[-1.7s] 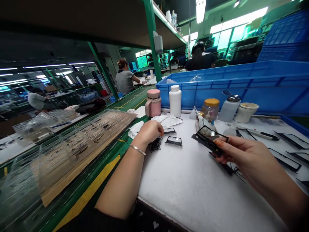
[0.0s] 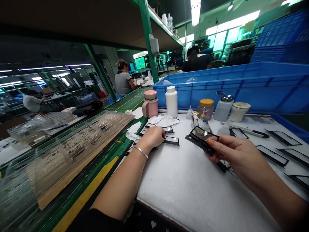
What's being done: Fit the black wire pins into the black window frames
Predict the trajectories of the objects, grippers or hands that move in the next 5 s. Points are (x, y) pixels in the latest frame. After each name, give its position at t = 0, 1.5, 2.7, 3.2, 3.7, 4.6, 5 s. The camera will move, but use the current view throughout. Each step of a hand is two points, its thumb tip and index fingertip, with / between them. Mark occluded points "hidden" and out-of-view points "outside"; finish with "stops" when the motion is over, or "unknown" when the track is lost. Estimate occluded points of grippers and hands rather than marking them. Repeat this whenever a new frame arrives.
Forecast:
black window frame with clear pane: (204, 139) (204, 145) (203, 145) (204, 146) (204, 145) stops
thin black wire pin: hidden (194, 140) (197, 143) (199, 146) hidden hidden hidden
left hand: (160, 139)/(164, 139) (194, 142)/(197, 138) (194, 144)/(198, 136) (196, 144)/(202, 140) (196, 141)/(194, 133) (198, 141)/(193, 142) (199, 141)/(194, 142)
right hand: (207, 139)/(205, 146) (205, 142)/(199, 142) (200, 148)/(197, 144) (202, 149)/(200, 148) stops

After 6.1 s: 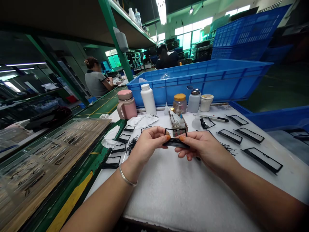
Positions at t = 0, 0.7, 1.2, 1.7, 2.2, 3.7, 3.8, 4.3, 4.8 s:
left hand: (172, 137)/(169, 135) (177, 144)/(171, 142) (179, 146)/(171, 143) (181, 145)/(171, 143) (177, 144)/(171, 142) (173, 137)/(172, 132) (173, 136)/(173, 133) (172, 137)/(174, 134) (171, 138)/(173, 139)
right hand: (177, 135)/(174, 144) (177, 140)/(175, 150) (179, 147)/(175, 147) (180, 147)/(177, 148) (180, 140)/(174, 145) (181, 134)/(176, 139) (181, 133)/(177, 139) (181, 133)/(175, 137) (178, 139)/(174, 139)

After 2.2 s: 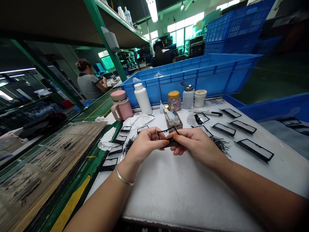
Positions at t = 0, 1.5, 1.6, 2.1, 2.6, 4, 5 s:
left hand: (171, 142)/(166, 140) (167, 135)/(167, 130) (166, 134)/(168, 131) (165, 135)/(168, 132) (164, 136)/(167, 137) (166, 132)/(168, 137) (160, 132)/(164, 132)
right hand: (174, 138)/(168, 143) (174, 131)/(170, 137) (174, 130)/(170, 137) (175, 130)/(169, 134) (171, 136)/(168, 137) (171, 137)/(167, 137) (171, 136)/(167, 132)

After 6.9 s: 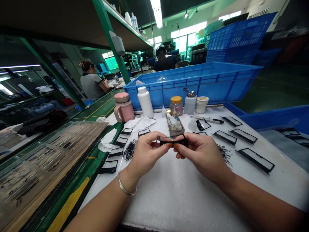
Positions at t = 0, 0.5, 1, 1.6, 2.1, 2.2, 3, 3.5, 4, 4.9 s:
black window frame with clear pane: (172, 140) (172, 141) (173, 141) (173, 142) (172, 137) (172, 137) (172, 133) (171, 136) (171, 137) (171, 141)
left hand: (172, 144)/(172, 142) (172, 144)/(172, 143) (170, 144)/(172, 143) (170, 146)/(172, 145) (169, 139)/(171, 137) (167, 136)/(170, 137) (161, 131)/(167, 133) (164, 134)/(167, 136) (163, 134)/(167, 137) (171, 143)/(171, 135)
right hand: (174, 144)/(172, 143) (176, 145)/(171, 142) (176, 145)/(170, 143) (176, 146)/(173, 147) (175, 137)/(174, 148) (176, 135)/(175, 148) (177, 131)/(176, 144) (176, 133)/(175, 148) (175, 135)/(174, 149) (175, 138)/(174, 153)

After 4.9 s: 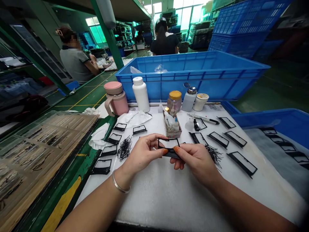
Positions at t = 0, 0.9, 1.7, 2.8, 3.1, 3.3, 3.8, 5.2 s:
black window frame with clear pane: (169, 148) (168, 149) (169, 145) (171, 148) (169, 148) (166, 140) (170, 144) (171, 149)
left hand: (169, 150)/(169, 140) (165, 148)/(168, 136) (166, 145)/(168, 147) (168, 143)/(166, 152) (166, 142)/(165, 150) (162, 141)/(163, 145) (156, 148)/(169, 139) (169, 152)/(169, 137)
right hand: (174, 147)/(171, 161) (179, 150)/(171, 146) (173, 149)/(171, 146) (173, 150)/(167, 144) (171, 151)/(166, 143) (173, 150)/(168, 138) (178, 145)/(174, 132) (178, 152)/(176, 134)

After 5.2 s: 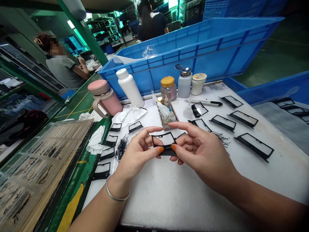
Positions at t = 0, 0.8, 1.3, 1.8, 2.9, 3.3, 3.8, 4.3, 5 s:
left hand: (164, 148)/(162, 130) (163, 149)/(162, 132) (157, 140)/(156, 124) (152, 138)/(154, 124) (152, 138)/(154, 125) (148, 134)/(153, 124) (162, 148)/(159, 128) (156, 142)/(154, 132) (157, 146)/(162, 147)
right hand: (174, 147)/(168, 127) (174, 149)/(166, 131) (171, 140)/(168, 124) (170, 137)/(169, 123) (170, 137)/(169, 123) (171, 137)/(170, 122) (169, 141)/(168, 125) (172, 140)/(170, 124) (170, 142)/(167, 128)

